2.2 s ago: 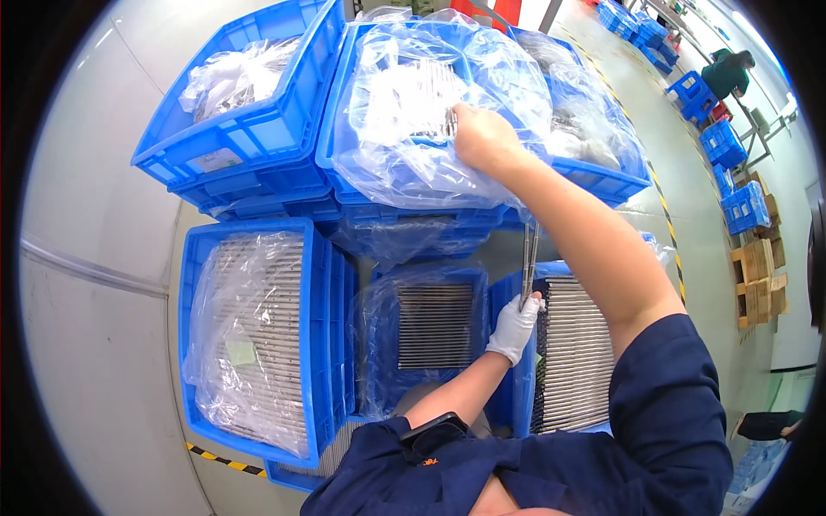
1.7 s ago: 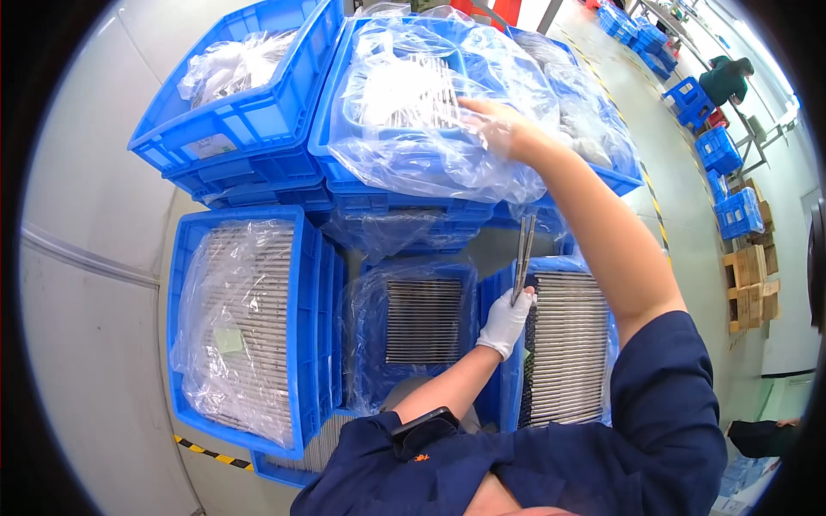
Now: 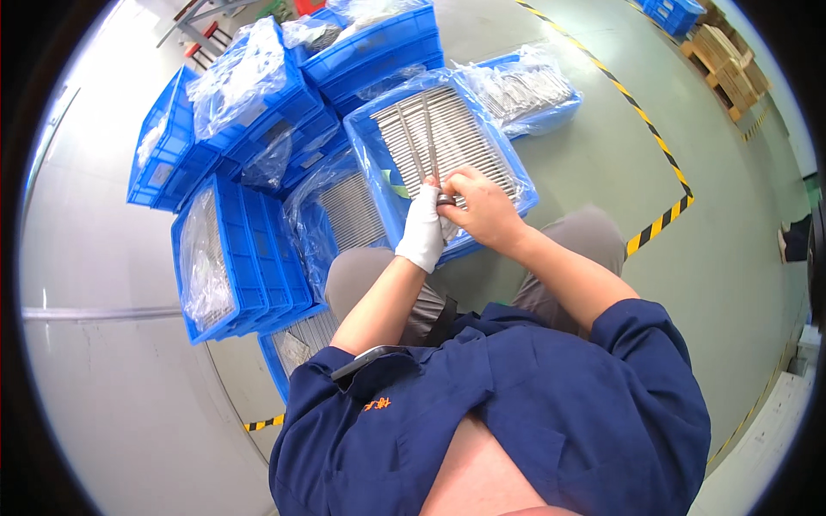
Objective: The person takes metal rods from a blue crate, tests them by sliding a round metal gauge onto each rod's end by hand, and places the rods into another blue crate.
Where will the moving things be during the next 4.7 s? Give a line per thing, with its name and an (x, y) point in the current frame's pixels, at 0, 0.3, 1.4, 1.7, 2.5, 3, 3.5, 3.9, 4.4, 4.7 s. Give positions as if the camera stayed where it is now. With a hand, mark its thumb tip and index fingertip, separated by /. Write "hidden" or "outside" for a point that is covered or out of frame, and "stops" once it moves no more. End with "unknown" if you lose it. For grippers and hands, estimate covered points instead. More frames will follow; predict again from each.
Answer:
pair of metal rods: (421, 152) (431, 156) (462, 151) (458, 150) (486, 177) (474, 172) (463, 210) (477, 214) (489, 206) (477, 201)
round metal gauge: (445, 200) (473, 131) (504, 102) (490, 113) (525, 129) (507, 139) (516, 124) (523, 112) (531, 98) (529, 110)
left hand: (430, 175)/(447, 194) (433, 177)/(445, 184) (459, 175)/(467, 188) (459, 174)/(465, 188) (468, 192)/(462, 206) (459, 190)/(451, 202) (444, 221)/(431, 224) (460, 227)/(445, 236) (471, 216)/(468, 209) (459, 203)/(463, 192)
right hand: (446, 206)/(454, 194) (469, 133)/(474, 132) (501, 106)/(493, 88) (492, 121)/(483, 101) (526, 132)/(509, 123) (512, 145)/(498, 131) (536, 93)/(532, 90) (537, 99)/(532, 97) (526, 102)/(522, 100) (526, 114)/(519, 109)

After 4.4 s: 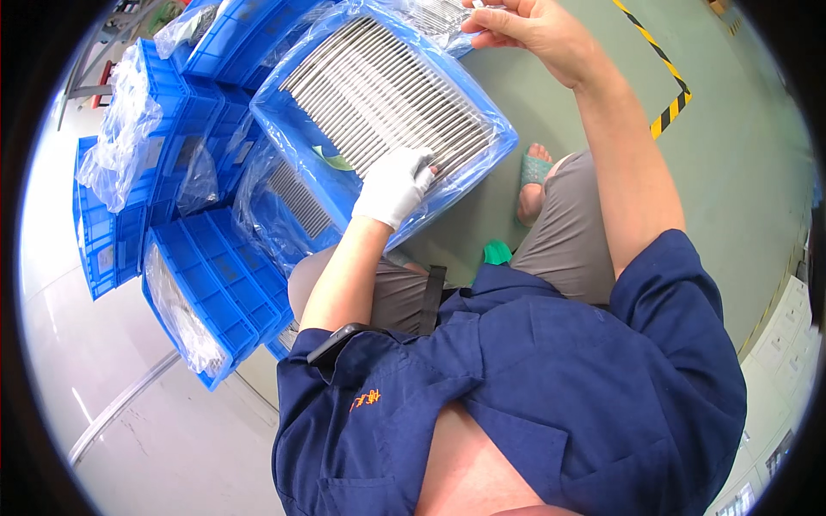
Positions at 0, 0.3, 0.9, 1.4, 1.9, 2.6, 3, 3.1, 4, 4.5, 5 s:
pair of metal rods: (454, 155) (436, 155) hidden hidden hidden hidden hidden hidden hidden hidden hidden
round metal gauge: (479, 4) (480, 20) (457, 105) (584, 46) hidden hidden (674, 161) (675, 176) (543, 38) hidden hidden
bundle of metal rods: hidden hidden (332, 211) (332, 211) (340, 207) (324, 234) (250, 271) (234, 285) (292, 131) (383, 113) (411, 76)
left hand: (435, 171)/(429, 161) (414, 164)/(416, 145) (306, 247)/(298, 238) (327, 228)/(321, 212) (339, 225)/(340, 224) (334, 250)/(336, 247) (274, 275)/(278, 276) (253, 280)/(258, 282) (330, 168)/(342, 155) (376, 154)/(428, 139) (369, 118)/(411, 98)
right hand: (472, 10)/(466, 8) (477, 26)/(465, 21) (453, 112)/(444, 91) (580, 54)/(578, 32) (675, 78)/(679, 78) (680, 85)/(677, 83) (675, 152)/(669, 153) (679, 169)/(673, 171) (527, 16)/(491, 7) (384, 63)/(383, 75) (407, 31)/(408, 35)

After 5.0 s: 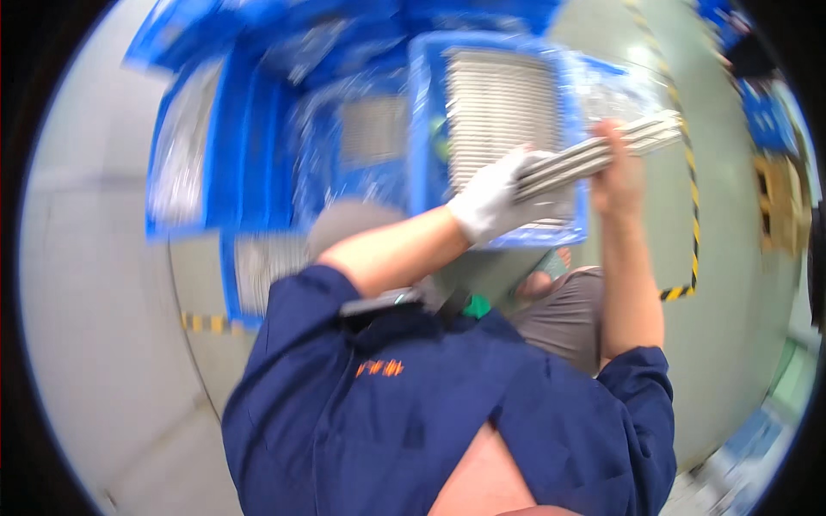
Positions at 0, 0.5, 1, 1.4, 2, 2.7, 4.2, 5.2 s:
round metal gauge: hidden hidden hidden (528, 255) hidden hidden (639, 152) (645, 164)
bundle of metal rods: (587, 157) (557, 230) (575, 235) (570, 274) (491, 166) (526, 143) (519, 139) (526, 150)
left hand: (531, 151)/(564, 165) (560, 276)/(555, 294) (553, 296)/(557, 275) (534, 306)/(536, 283) (489, 221)/(487, 234) (517, 187)/(519, 186) (506, 179)/(503, 183) (510, 184)/(503, 189)
right hand: (604, 128)/(600, 130) (557, 217)/(557, 220) (567, 287)/(552, 259) (547, 332)/(530, 292) (564, 148)/(552, 130) (581, 155)/(573, 137) (628, 165)/(625, 134) (627, 175)/(625, 147)

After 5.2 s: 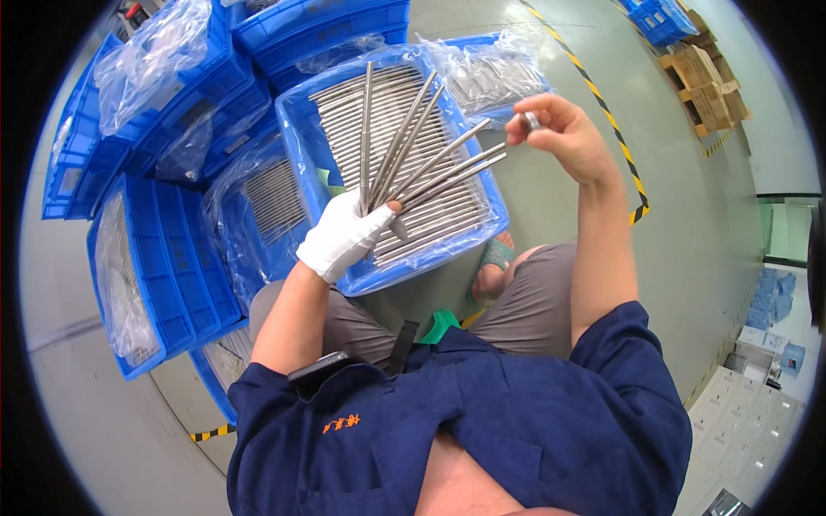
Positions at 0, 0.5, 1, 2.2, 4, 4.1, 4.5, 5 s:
round metal gauge: (530, 121) (504, 132) (478, 138) (513, 130) hidden hidden (183, 219) hidden
bundle of metal rods: (403, 165) (412, 174) (403, 175) (442, 209) (379, 267) (279, 338) (223, 303) (203, 332)
left hand: (400, 206)/(399, 212) (402, 214)/(399, 219) (399, 202)/(395, 218) (422, 231)/(408, 253) (310, 306)/(310, 307) (260, 349)/(271, 324) (231, 349)/(245, 322) (208, 347)/(225, 338)
right hand: (514, 142)/(502, 114) (498, 149)/(484, 126) (474, 154)/(462, 137) (512, 148)/(494, 119) (440, 168)/(405, 87) unknown

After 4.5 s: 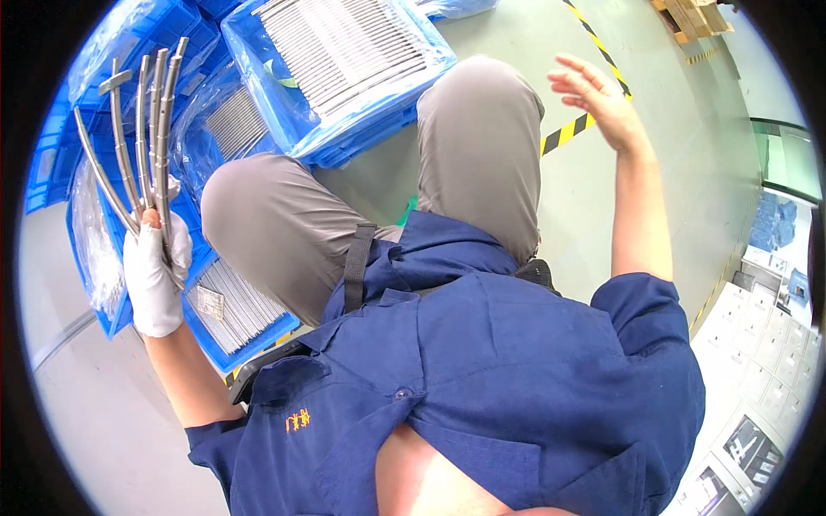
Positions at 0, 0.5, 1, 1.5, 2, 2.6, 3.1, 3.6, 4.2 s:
round metal gauge: (116, 81) hidden hidden hidden (214, 38) outside outside outside outside
bundle of metal rods: (145, 161) (117, 217) (120, 245) (132, 235) (218, 125) (376, 76) (397, 99) (348, 61) outside
left hand: (146, 207)/(169, 188) (132, 219)/(152, 213) (132, 264)/(144, 253) (140, 251)/(154, 243) (209, 163)/(225, 164) (341, 90)/(331, 113) (368, 103)/(365, 122) (343, 72)/(364, 81) (278, 15)/outside
right hand: (567, 73)/(554, 57) (474, 43)/(459, 33) (228, 207)/(242, 208) (220, 201)/(218, 208) outside outside (423, 5)/outside outside outside

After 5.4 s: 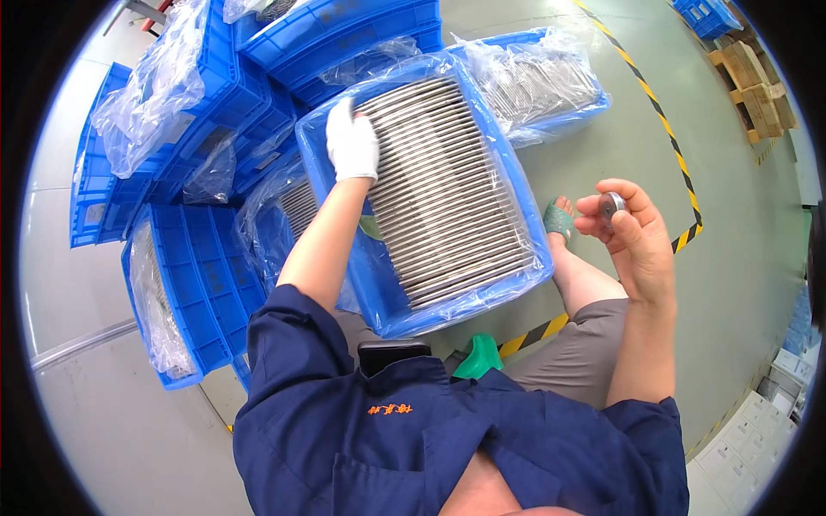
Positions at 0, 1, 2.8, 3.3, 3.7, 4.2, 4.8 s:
right hand: (620, 216)/(602, 184) (759, 348)/(758, 337) (770, 342)/(795, 313) (637, 270)/(635, 256) (629, 253)/(629, 243) (639, 262)/(640, 252) (639, 262)/(638, 253)

